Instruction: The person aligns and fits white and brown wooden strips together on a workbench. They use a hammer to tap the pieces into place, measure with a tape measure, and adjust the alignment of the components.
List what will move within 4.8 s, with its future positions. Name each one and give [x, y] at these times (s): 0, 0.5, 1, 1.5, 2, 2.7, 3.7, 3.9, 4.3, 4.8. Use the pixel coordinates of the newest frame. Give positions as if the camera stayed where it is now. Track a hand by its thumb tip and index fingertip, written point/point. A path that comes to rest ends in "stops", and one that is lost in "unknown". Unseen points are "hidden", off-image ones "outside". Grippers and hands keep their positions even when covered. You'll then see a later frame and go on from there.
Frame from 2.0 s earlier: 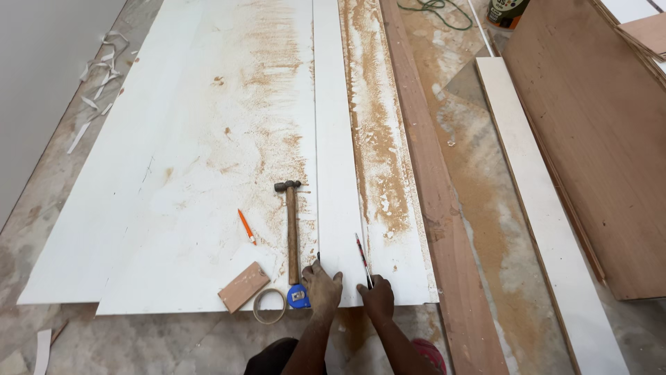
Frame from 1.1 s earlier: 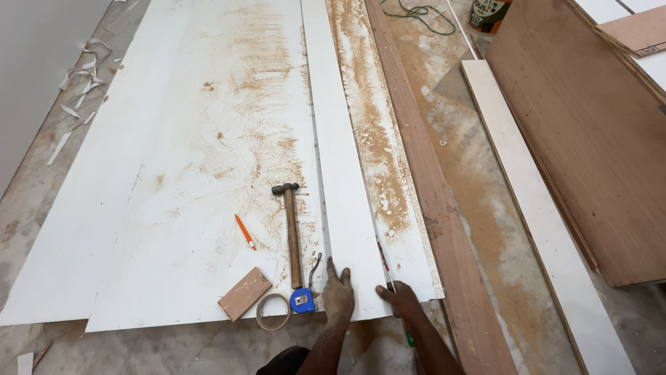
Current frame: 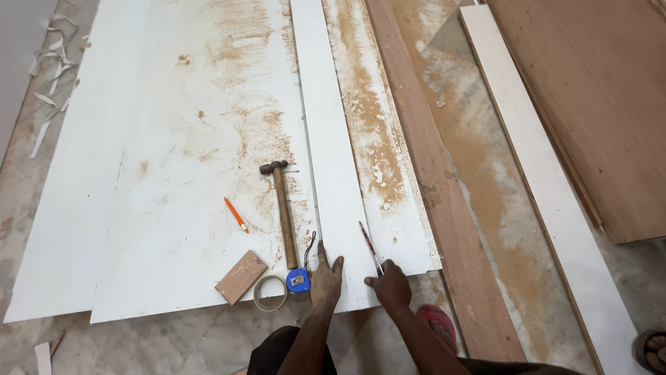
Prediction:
long white laminated strip: [326, 130] [344, 115] [349, 122] [353, 138] [369, 133] [368, 150] [377, 130] [377, 125] [358, 125] [364, 141]
green-handled screwdriver: [378, 262] [385, 222] [389, 223] [400, 255] [410, 204] [418, 258] [424, 218] [426, 232] [421, 269] [432, 244]
left hand: [341, 258]/[316, 242] [352, 214]/[327, 201] [355, 214]/[330, 200] [364, 246]/[337, 229] [376, 196]/[350, 186] [381, 248]/[352, 232] [385, 201]/[360, 194] [381, 211]/[368, 217] [365, 246]/[361, 251] [365, 230]/[360, 234]
right hand: [365, 280]/[382, 274] [376, 236]/[391, 230] [379, 236]/[393, 232] [390, 269]/[403, 269] [400, 214]/[412, 213] [409, 268]/[419, 270] [413, 224]/[423, 221] [411, 234]/[418, 232] [405, 265]/[413, 265] [411, 248]/[418, 249]

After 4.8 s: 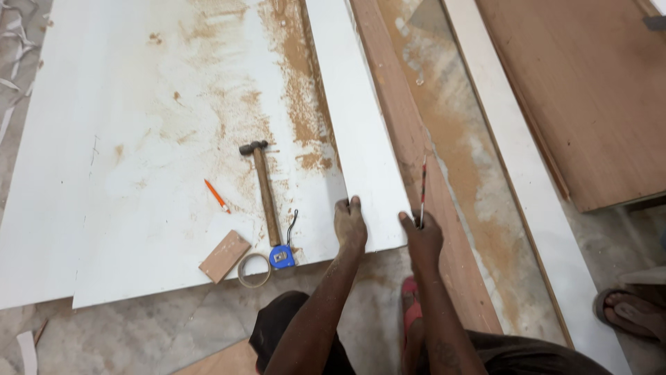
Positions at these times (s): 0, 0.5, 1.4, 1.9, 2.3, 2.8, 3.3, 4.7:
long white laminated strip: [353, 107] [360, 134] [338, 89] [347, 83] [354, 90] [349, 96] [341, 97] [369, 176]
green-handled screwdriver: [421, 211] [418, 238] [411, 236] [428, 238] [440, 193] [409, 215] [417, 233] [413, 243]
left hand: [355, 199]/[350, 202] [382, 261]/[356, 218] [364, 212]/[358, 218] [371, 221]/[367, 225] [364, 206]/[329, 192] [375, 228]/[358, 218] [379, 249]/[358, 232] [380, 266]/[375, 229]
right hand: [401, 215]/[408, 216] [413, 245]/[418, 243] [395, 228]/[396, 234] [410, 224]/[412, 232] [414, 210]/[424, 213] [402, 225]/[406, 225] [403, 238]/[413, 236] [406, 261]/[412, 233]

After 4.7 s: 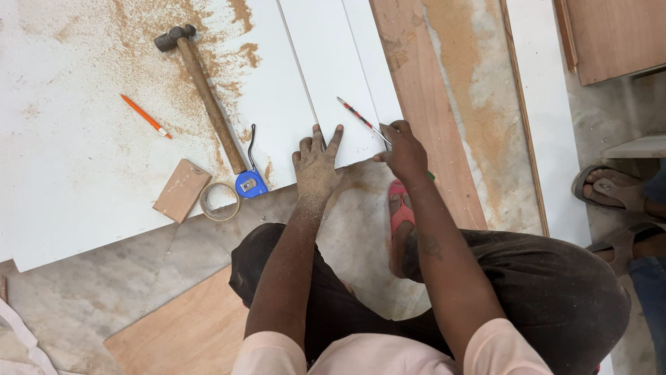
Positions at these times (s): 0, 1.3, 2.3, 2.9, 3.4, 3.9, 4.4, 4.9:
long white laminated strip: [325, 57] outside [328, 61] [324, 61] [295, 27] stops
green-handled screwdriver: [384, 139] [376, 117] [383, 122] [381, 129] [324, 141] [255, 146] stops
blue tape measure: [250, 184] [250, 184] [250, 184] [250, 184] [250, 184] [242, 181] [237, 191] [211, 195]
left hand: [346, 170]/[338, 126] [351, 159]/[327, 121] [357, 169]/[338, 131] [355, 174]/[336, 136] [298, 185]/[290, 152] [256, 182]/[244, 154] [258, 205]/[236, 167] [237, 205]/[220, 172]
right hand: [375, 160]/[383, 126] [368, 132]/[380, 109] [371, 141]/[382, 121] [369, 146]/[380, 126] [321, 148]/[330, 124] [440, 7]/outside [538, 166]/[550, 128] [458, 178]/[456, 151]

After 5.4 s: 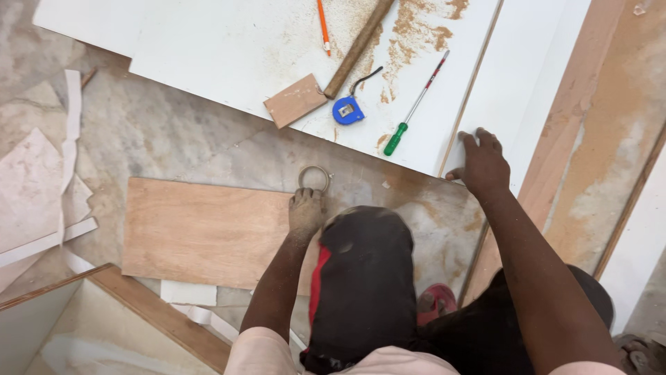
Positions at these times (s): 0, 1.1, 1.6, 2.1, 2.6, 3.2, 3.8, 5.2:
wooden-handled hammer: [369, 26] [369, 26] [369, 26] [369, 26] [369, 26] [369, 26] [369, 26] [436, 44]
roll of adhesive tape: [313, 181] hidden [341, 176] hidden hidden hidden hidden hidden
long brown wooden plank: [562, 120] [562, 120] [562, 120] [574, 129] [594, 112] [622, 155] outside [636, 165]
left hand: [324, 208]/[318, 194] [407, 158]/[397, 139] [429, 184]/[444, 135] [429, 181]/[441, 131] [429, 181]/[441, 133] [429, 182]/[438, 132] [451, 180]/[453, 135] [403, 51]/[415, 52]
right hand: [448, 180]/[465, 135] [447, 182]/[463, 137] [536, 232]/[569, 225] [500, 263]/[526, 261] [492, 274]/[526, 262] [531, 302]/[547, 296] [658, 347]/[639, 330] [583, 220]/[566, 217]

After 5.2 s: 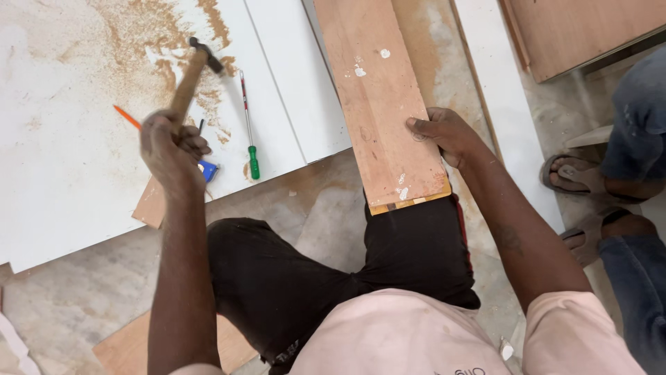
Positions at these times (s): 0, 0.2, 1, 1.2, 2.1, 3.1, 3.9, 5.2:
wooden-handled hammer: [183, 99] [234, 99] [452, 90] [485, 101] [570, 237] [538, 222] [536, 221] outside
long brown wooden plank: [373, 73] [400, 65] [410, 50] [417, 39] [436, 56] [438, 58] [433, 42] [419, 22]
left hand: [163, 123]/[176, 115] [221, 138]/[235, 132] [422, 161]/[432, 163] [460, 170]/[465, 170] [425, 119]/[428, 106] [442, 130]/[444, 122] [442, 133]/[437, 120] [428, 120]/[429, 115]
right hand: [408, 122]/[404, 126] [435, 104]/[430, 108] [442, 116]/[443, 122] [504, 97]/[474, 99] [555, 237]/[556, 223] [528, 231]/[533, 224] [531, 223]/[538, 213] [654, 209]/outside

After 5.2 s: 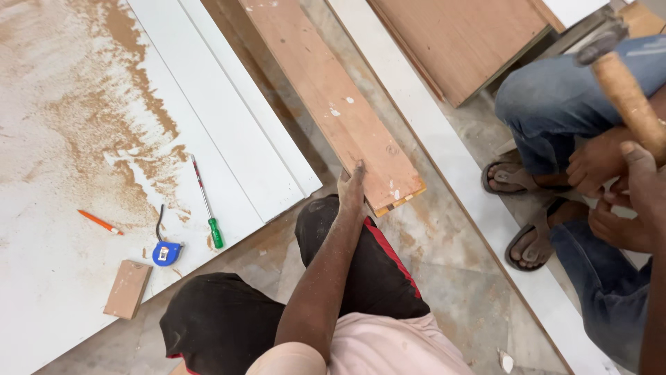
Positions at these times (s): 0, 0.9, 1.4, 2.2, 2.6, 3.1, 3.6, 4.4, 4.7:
wooden-handled hammer: [647, 130] [607, 133] [570, 125] [525, 94] hidden hidden hidden hidden hidden
long brown wooden plank: [328, 92] [297, 45] [284, 54] [278, 101] [270, 98] [247, 93] [246, 86] [239, 80] [237, 78]
left hand: [359, 163]/[362, 160] [325, 135]/[336, 135] [307, 143]/[315, 144] [294, 160]/[301, 154] [286, 168]/[295, 165] [274, 174]/[283, 174] [279, 174]/[283, 173] [271, 178]/[278, 176] [267, 178]/[278, 178]
right hand: [531, 194]/[546, 175] [541, 192]/[530, 177] [554, 188]/[526, 173] [416, 67]/[414, 23] [329, 99]/[328, 110] [310, 133]/[306, 135] [307, 139]/[303, 129] [304, 138]/[294, 131] [303, 138]/[296, 123]

